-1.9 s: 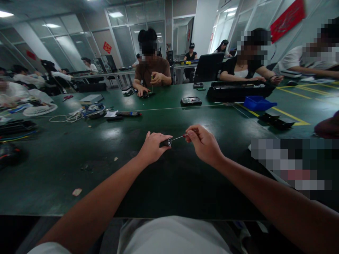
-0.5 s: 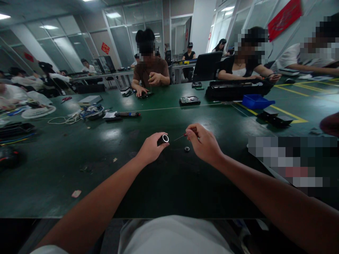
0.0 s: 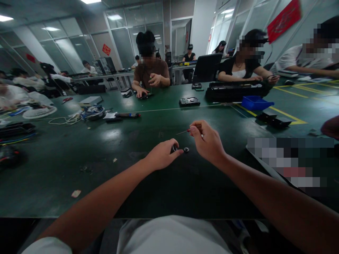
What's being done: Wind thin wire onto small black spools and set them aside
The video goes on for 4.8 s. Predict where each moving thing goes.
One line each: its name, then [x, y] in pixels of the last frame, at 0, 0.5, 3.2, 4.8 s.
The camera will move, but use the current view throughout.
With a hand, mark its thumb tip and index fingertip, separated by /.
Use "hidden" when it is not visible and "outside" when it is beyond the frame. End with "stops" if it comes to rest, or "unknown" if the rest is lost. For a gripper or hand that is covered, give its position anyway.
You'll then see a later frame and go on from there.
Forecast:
left hand: [183, 151]/[179, 148] [189, 154]/[187, 150] unknown
right hand: [192, 127]/[190, 128] [192, 127]/[190, 128] [188, 129]/[186, 130] [186, 132]/[184, 133]

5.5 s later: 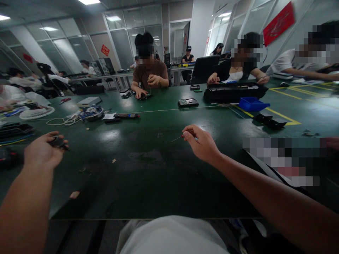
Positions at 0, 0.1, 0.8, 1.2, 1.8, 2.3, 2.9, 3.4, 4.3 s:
black cylinder with silver rim: hidden [76, 137] [159, 139] [159, 140] [160, 141] [161, 142] [160, 142] [160, 143] [163, 143]
right hand: [185, 133]/[183, 134] [185, 133]/[183, 134] [185, 132]/[183, 130] [184, 135]/[180, 130] [178, 139]/[184, 143] [179, 142]/[176, 141] [179, 141]/[176, 138] [180, 139]/[178, 141] [186, 128]/[185, 131]

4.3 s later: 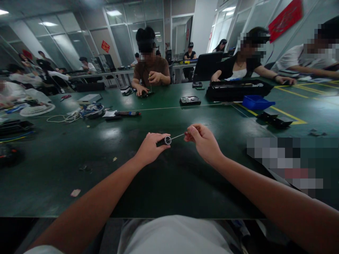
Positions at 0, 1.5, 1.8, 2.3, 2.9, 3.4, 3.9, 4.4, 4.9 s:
right hand: [189, 127]/[188, 130] [184, 137]/[181, 133] [186, 134]/[181, 135] [185, 136]/[181, 133] [183, 139]/[178, 133] [184, 137]/[183, 134] [189, 127]/[188, 130] [187, 130]/[186, 130] [184, 136]/[183, 135]

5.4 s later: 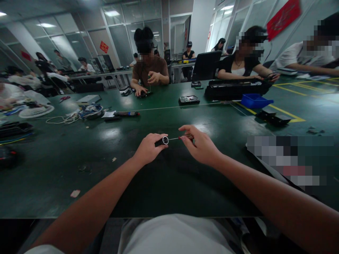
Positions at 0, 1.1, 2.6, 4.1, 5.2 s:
right hand: [183, 137]/[178, 131] [182, 134]/[178, 134] [184, 130]/[184, 131] [182, 134]/[178, 133] [181, 138]/[178, 135]

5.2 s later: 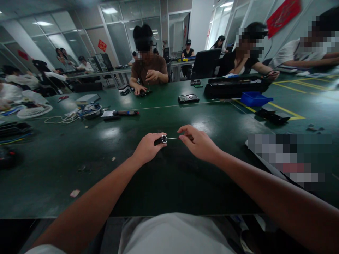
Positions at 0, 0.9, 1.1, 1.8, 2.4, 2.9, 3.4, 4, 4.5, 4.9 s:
small thin screwdriver with red collar: [180, 138] [184, 131] [184, 132] [181, 132] stops
right hand: [181, 136]/[178, 134] [187, 123]/[186, 129] [187, 124]/[187, 128] [184, 127]/[183, 129] [182, 133]/[180, 135] [185, 129]/[179, 130] [184, 131]/[179, 129] [184, 130]/[179, 131] [183, 130]/[179, 134] [184, 133]/[182, 130]

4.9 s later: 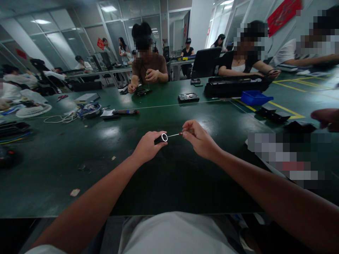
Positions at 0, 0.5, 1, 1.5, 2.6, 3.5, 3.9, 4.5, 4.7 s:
right hand: [184, 132]/[182, 129] [184, 130]/[182, 132] [187, 123]/[185, 128] [185, 126]/[184, 130] [184, 126]/[182, 129] [183, 129]/[179, 131] [184, 129]/[179, 133] [182, 133]/[180, 129] [184, 127]/[183, 129]

